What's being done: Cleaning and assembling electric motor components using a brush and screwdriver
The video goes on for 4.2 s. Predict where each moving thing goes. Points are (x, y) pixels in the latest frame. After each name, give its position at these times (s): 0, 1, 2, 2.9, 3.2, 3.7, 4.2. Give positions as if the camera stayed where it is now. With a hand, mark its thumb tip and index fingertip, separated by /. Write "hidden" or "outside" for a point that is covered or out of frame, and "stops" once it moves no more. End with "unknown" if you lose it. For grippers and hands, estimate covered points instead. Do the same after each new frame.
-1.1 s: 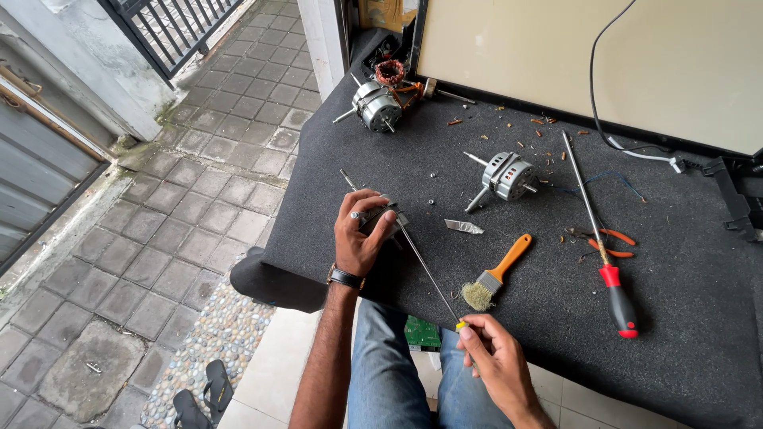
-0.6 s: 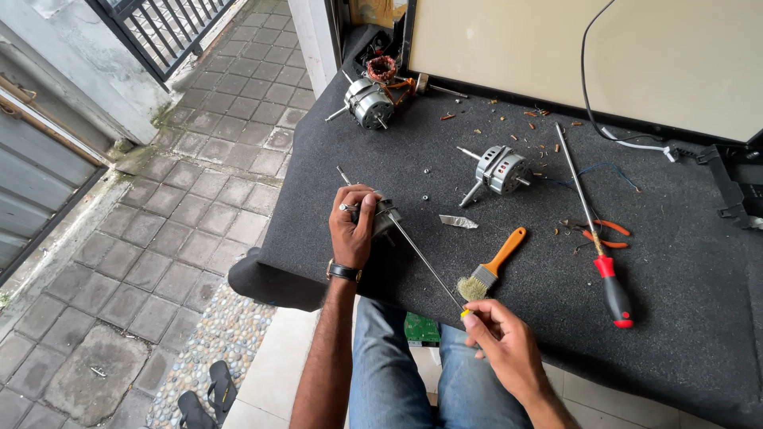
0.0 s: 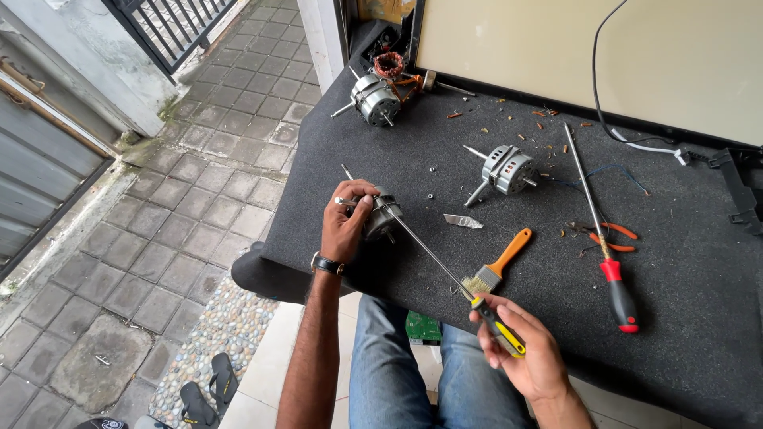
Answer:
yellow and black screwdriver: (455, 282) (467, 281) (456, 293) (446, 302) (446, 300) (439, 310) (441, 313)
left hand: (368, 197)/(377, 195) (373, 195)/(382, 199) (376, 199)/(381, 205) (379, 201)/(385, 209) stops
right hand: (500, 310)/(477, 299) (498, 319)/(498, 296) (495, 328)/(488, 319) (477, 335)/(470, 346) (465, 338)/(469, 339) (462, 332)/(446, 348) (444, 349)/(458, 341)

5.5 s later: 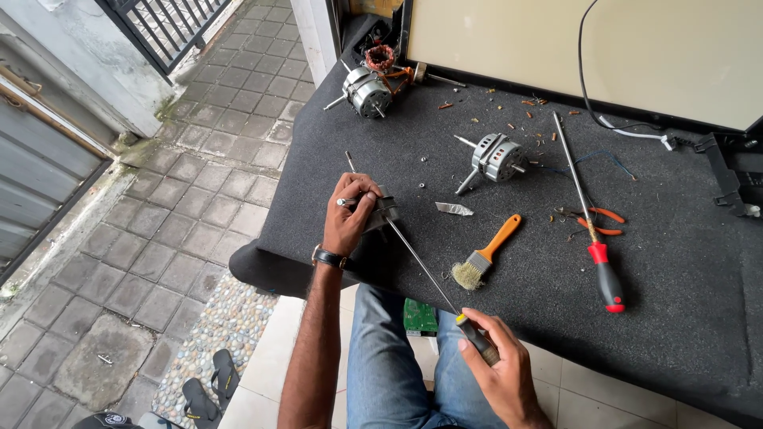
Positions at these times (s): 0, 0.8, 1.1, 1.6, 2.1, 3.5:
right hand: (462, 340)/(464, 312) (469, 333)/(466, 309) (468, 334)/(466, 310) (468, 334)/(467, 309) (468, 334)/(466, 310) (470, 326)/(450, 315)

